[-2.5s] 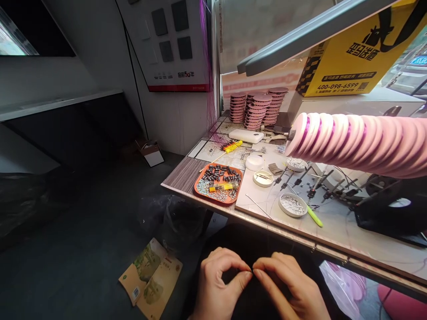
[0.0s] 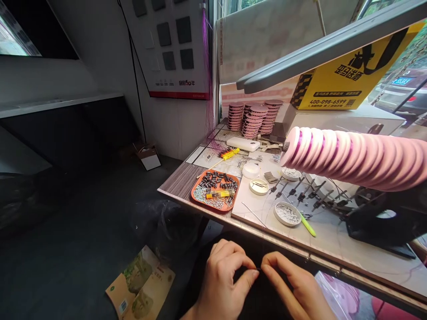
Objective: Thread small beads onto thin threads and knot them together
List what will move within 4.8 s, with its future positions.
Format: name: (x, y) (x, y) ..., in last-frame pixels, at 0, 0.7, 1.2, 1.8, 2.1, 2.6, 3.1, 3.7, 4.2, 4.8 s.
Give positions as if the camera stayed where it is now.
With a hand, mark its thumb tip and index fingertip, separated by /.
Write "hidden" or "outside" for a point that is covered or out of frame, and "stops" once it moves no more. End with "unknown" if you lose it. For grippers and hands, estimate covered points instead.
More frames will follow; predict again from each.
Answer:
thin thread with small beads: (259, 268) (265, 261) (260, 255) (261, 260) (261, 262) (264, 263) (264, 271) (273, 259) (270, 261) (276, 256)
left hand: (252, 269)/(255, 274) (271, 266)/(265, 270) (257, 249)/(251, 261) (262, 257)/(262, 279) (267, 258)/(262, 281) (274, 266)/(263, 280) (267, 275)/(267, 281) (283, 279)/(271, 256) (275, 265)/(272, 268) (274, 260)/(278, 262)
right hand: (265, 264)/(264, 276) (265, 259)/(265, 275) (269, 263)/(265, 259) (271, 266)/(262, 265) (270, 265)/(263, 273) (272, 265)/(266, 268) (270, 270)/(267, 280) (278, 266)/(274, 269) (271, 270)/(262, 269) (297, 211)/(292, 218)

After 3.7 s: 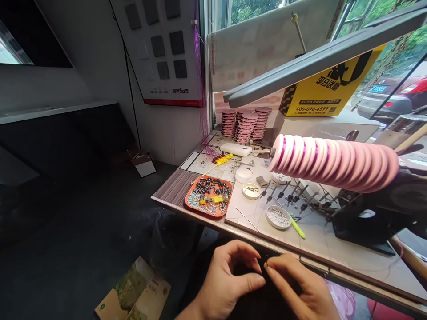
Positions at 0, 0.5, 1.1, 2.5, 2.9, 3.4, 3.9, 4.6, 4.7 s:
thin thread with small beads: (265, 264) (262, 266) (268, 261) (270, 264) (270, 264) (269, 264) (258, 249) (256, 254) (255, 254)
left hand: (273, 284)/(262, 261) (267, 271)/(264, 274) (266, 265)/(270, 267) (272, 264)/(273, 271) (272, 265)/(272, 276) (267, 267)/(274, 281) (265, 254)/(259, 259) (252, 243)/(248, 251) (254, 244)/(249, 251)
right hand: (270, 271)/(266, 274) (263, 276)/(255, 275) (288, 215)/(283, 222) (272, 264)/(281, 282) (274, 264)/(282, 282) (269, 263)/(279, 281) (286, 215)/(288, 225) (262, 264)/(256, 263) (263, 265)/(256, 265)

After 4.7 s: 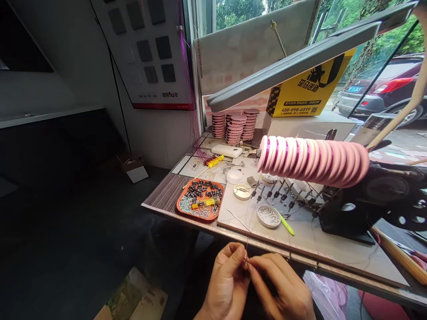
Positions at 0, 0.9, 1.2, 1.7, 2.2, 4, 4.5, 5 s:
pink-handled scissors: (414, 254) (414, 254) (414, 254) hidden hidden hidden hidden (292, 307)
thin thread with small beads: (246, 259) (249, 261) (247, 264) (240, 261) (241, 260) (264, 278) (262, 285) (265, 291)
left hand: (244, 248)/(241, 255) (245, 251)/(243, 261) (240, 250)/(240, 262) (233, 249)/(233, 258) (230, 249)/(230, 253) (264, 269)/(258, 277) (263, 286)/(264, 291) (277, 300)/(267, 302)

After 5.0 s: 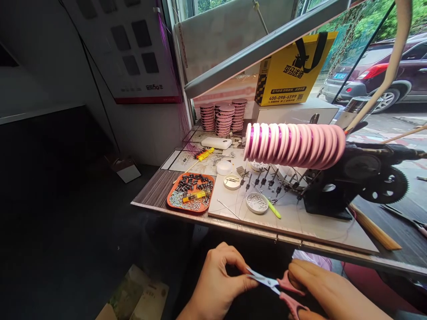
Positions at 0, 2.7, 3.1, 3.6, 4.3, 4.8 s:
yellow lighter: (195, 196) (195, 196) (195, 196) (190, 207) (156, 290) (156, 290)
pink-handled scissors: (277, 285) (380, 230) hidden hidden hidden hidden
thin thread with small beads: (252, 275) (229, 271) (191, 271) (153, 278) (141, 308) (145, 305)
left hand: (263, 281)/(254, 284) (231, 272)/(221, 273) (193, 269)/(189, 272) (154, 271)/(155, 282) (143, 303)/(141, 313) (146, 302)/(145, 312)
right hand: (304, 306)/(289, 295) (279, 227)/(272, 229) (195, 181)/(197, 177) (196, 204)/(191, 207) (144, 277)/(162, 299) (145, 277)/(160, 312)

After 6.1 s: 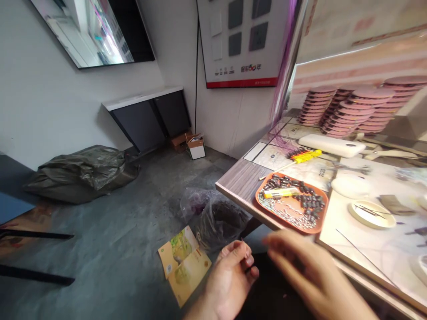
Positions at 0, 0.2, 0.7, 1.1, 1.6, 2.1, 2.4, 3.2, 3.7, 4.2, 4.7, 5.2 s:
yellow lighter: (281, 193) (281, 193) (281, 193) (281, 193) (270, 195) (271, 188) (251, 231) (249, 240) (247, 238) (247, 238) (247, 238) (266, 183)
thin thread with small beads: (244, 246) (265, 256) (291, 264) (290, 263) (233, 218) (225, 218) (230, 221) (237, 226) (238, 227) (239, 227) (239, 226) (240, 232)
left hand: (248, 249)/(242, 253) (264, 251)/(260, 259) (300, 267)/(295, 268) (295, 264)/(288, 265) (234, 217)/(231, 222) (225, 215)/(224, 224) (230, 221)/(232, 224) (242, 227)/(241, 233) (242, 224)/(242, 232) (243, 223)/(242, 231) (244, 229)/(242, 233) (238, 234)/(234, 235)
right hand: (276, 232)/(268, 229) (272, 276)/(267, 274) (294, 280)/(286, 280) (295, 282)/(288, 282) (282, 193)/(274, 194) (273, 197)/(267, 196) (249, 222)/(253, 249) (251, 232)/(253, 255) (251, 232)/(251, 254) (250, 232)/(251, 254) (251, 231)/(252, 254) (267, 185)/(269, 185)

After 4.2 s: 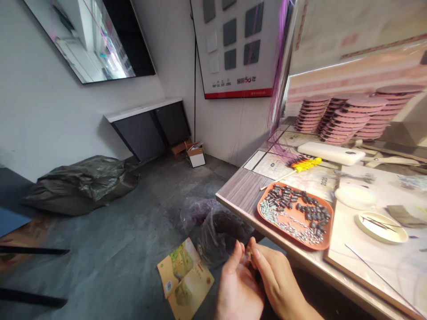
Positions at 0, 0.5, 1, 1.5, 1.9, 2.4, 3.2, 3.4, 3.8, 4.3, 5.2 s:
yellow lighter: (250, 255) (250, 255) (267, 195) (292, 210) stops
thin thread with small beads: (240, 244) (241, 243) (242, 250) (314, 300) outside outside outside outside (331, 317) outside outside
left hand: (245, 239)/(244, 249) (245, 246)/(244, 250) (240, 253)/(235, 253) unknown
right hand: (253, 249)/(254, 274) (254, 248)/(255, 274) (267, 197)/(269, 196) unknown

